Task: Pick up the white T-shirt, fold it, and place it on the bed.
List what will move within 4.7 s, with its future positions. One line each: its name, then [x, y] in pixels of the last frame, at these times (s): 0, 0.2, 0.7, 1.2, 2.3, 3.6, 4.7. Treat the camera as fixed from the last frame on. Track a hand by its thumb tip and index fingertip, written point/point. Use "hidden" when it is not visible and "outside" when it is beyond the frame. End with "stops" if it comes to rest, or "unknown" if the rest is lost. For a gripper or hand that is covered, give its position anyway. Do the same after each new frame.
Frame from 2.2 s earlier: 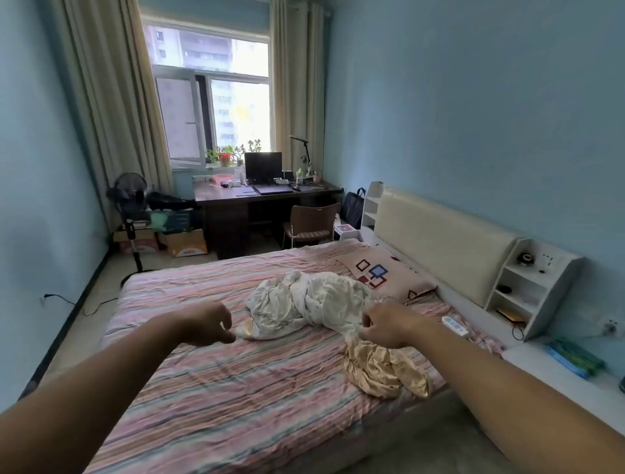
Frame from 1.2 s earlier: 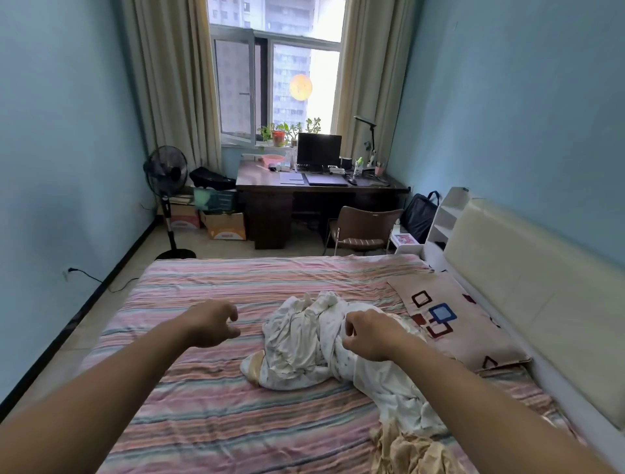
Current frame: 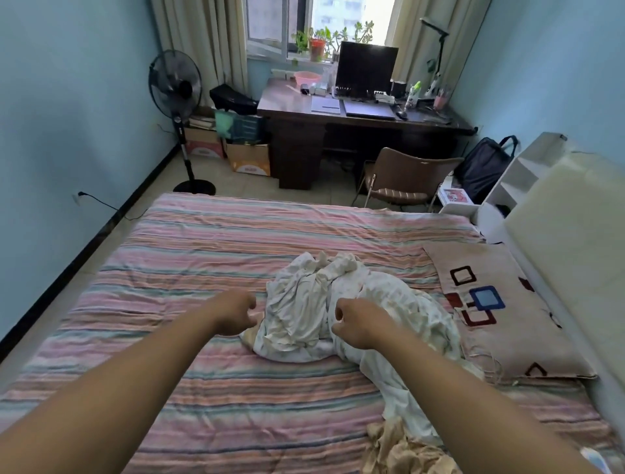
white Batman T-shirt: [298, 303] [298, 303] [298, 303] [298, 308] [299, 293] [290, 296] [276, 301]
left hand: [260, 315]/[255, 301] [256, 329]/[249, 316] [266, 354]/[266, 341] [282, 351]/[274, 338] [280, 260]/[290, 249] [96, 123]/[99, 146] [170, 51]/[201, 58]
right hand: [335, 322]/[341, 317] [323, 324]/[327, 320] [309, 351]/[312, 344] [313, 371]/[315, 365] [304, 316]/[322, 274] [353, 293]/[372, 280] [360, 230]/[364, 246]

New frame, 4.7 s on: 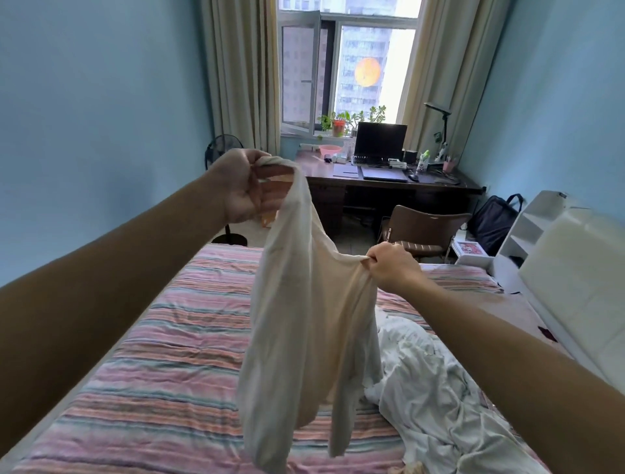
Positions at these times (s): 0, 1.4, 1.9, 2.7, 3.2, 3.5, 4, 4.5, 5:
white Batman T-shirt: [305, 318] [292, 304] [331, 324] [305, 328] [288, 326] [288, 334] [290, 356] [271, 402] [174, 426]
left hand: [266, 162]/[283, 167] [230, 179]/[241, 196] [302, 245]/[340, 205] [337, 188]/[329, 209] [284, 161]/[284, 182] [215, 169]/[214, 188] [191, 217]/[186, 239] [133, 315]/[110, 306] [14, 310]/[13, 314]
right hand: [365, 258]/[368, 269] [327, 197]/[332, 211] [325, 213]/[323, 217] [315, 231]/[322, 233] [346, 260]/[346, 266] [380, 268]/[379, 275] [377, 243]/[393, 264] [379, 302]/[383, 293] [356, 341]/[368, 361]

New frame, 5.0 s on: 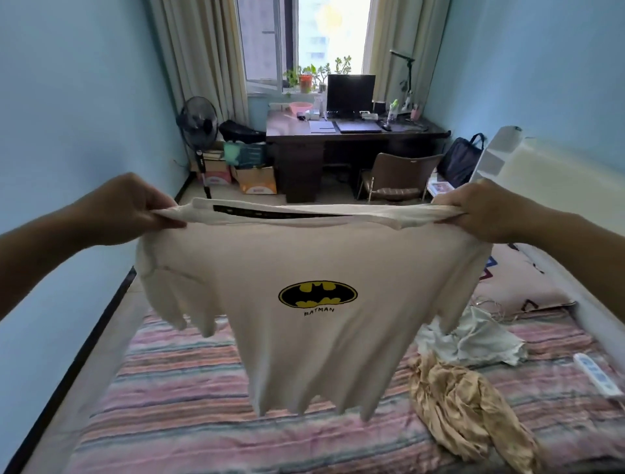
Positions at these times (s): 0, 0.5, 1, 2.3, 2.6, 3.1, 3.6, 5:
white Batman T-shirt: [312, 298] [316, 343] [319, 375] [302, 345] [299, 344] [299, 344] [301, 379] [298, 342]
left hand: [188, 224]/[190, 226] [158, 274]/[169, 271] [176, 289]/[176, 286] [251, 286]/[252, 289] [258, 290]/[249, 282] [253, 409]/[242, 405] [263, 471]/[254, 473] [247, 350]/[248, 347]
right hand: [436, 216]/[448, 226] [464, 251]/[483, 261] [449, 256]/[462, 268] [341, 274]/[343, 280] [334, 277]/[336, 279] [347, 390]/[354, 389] [360, 445]/[367, 438] [352, 345]/[351, 344]

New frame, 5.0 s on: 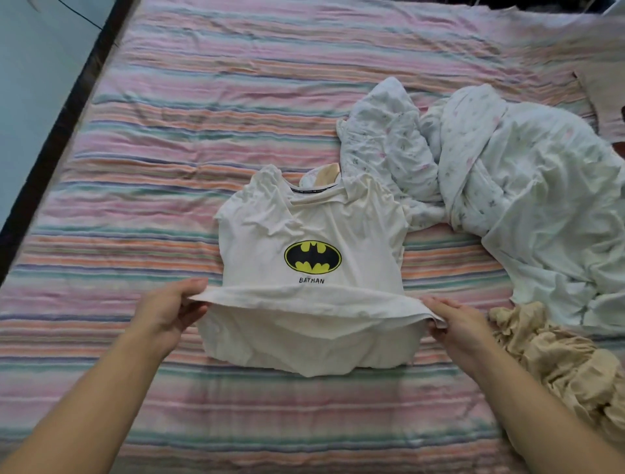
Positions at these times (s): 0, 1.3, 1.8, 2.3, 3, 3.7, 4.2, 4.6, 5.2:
white Batman T-shirt: [311, 283] [312, 249] [310, 300] [307, 367] [302, 317] [308, 316] [357, 316] [358, 323] [306, 312]
left hand: [204, 285]/[205, 279] [245, 295]/[237, 299] unknown
right hand: [421, 301]/[419, 299] [387, 301]/[391, 303] unknown

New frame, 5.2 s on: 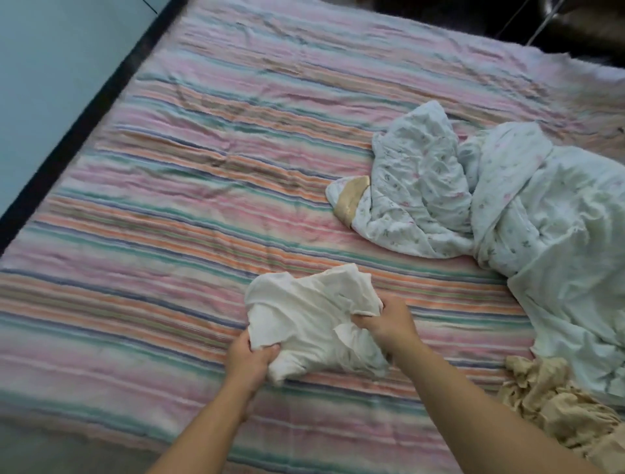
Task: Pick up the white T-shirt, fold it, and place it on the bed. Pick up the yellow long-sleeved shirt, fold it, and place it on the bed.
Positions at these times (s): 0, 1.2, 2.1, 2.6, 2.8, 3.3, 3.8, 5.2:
white Batman T-shirt: [312, 323] [123, 289] [138, 265] stops
yellow long-sleeved shirt: [561, 410] [561, 410] [561, 410] [561, 410] [561, 410] [561, 410] [559, 466] outside
left hand: [281, 347]/[276, 327] [80, 343]/[85, 342] [405, 376]/[391, 348] [497, 415]/[477, 398] [508, 425]/[486, 402] [475, 433]/[455, 413] [503, 443]/[484, 421] outside
right hand: [350, 318]/[352, 307] [149, 242]/[170, 229] [522, 388]/[516, 384] outside outside outside outside outside

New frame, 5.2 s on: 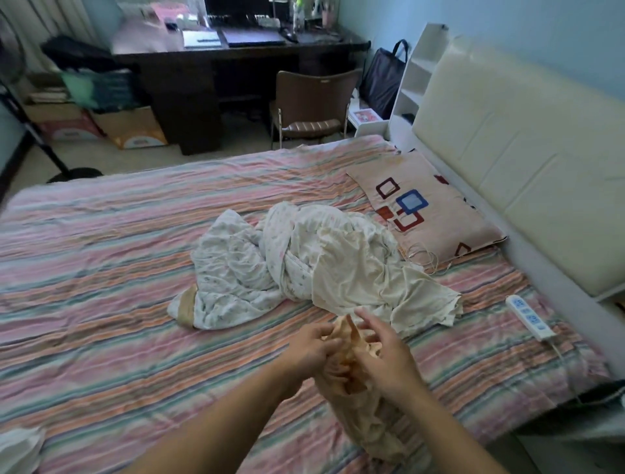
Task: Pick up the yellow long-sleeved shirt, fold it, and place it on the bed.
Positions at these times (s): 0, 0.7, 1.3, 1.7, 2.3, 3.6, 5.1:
yellow long-sleeved shirt: [359, 396] [87, 365] outside outside outside outside [202, 412]
left hand: [345, 346]/[357, 343] [77, 262]/[103, 271] outside outside outside outside [91, 375]/[83, 366]
right hand: [353, 346]/[349, 314] [185, 228]/[237, 180] [98, 98]/[138, 67] [67, 82]/[76, 104] [109, 222]/[139, 215] [213, 366]/[244, 370] [255, 325]/[273, 314]

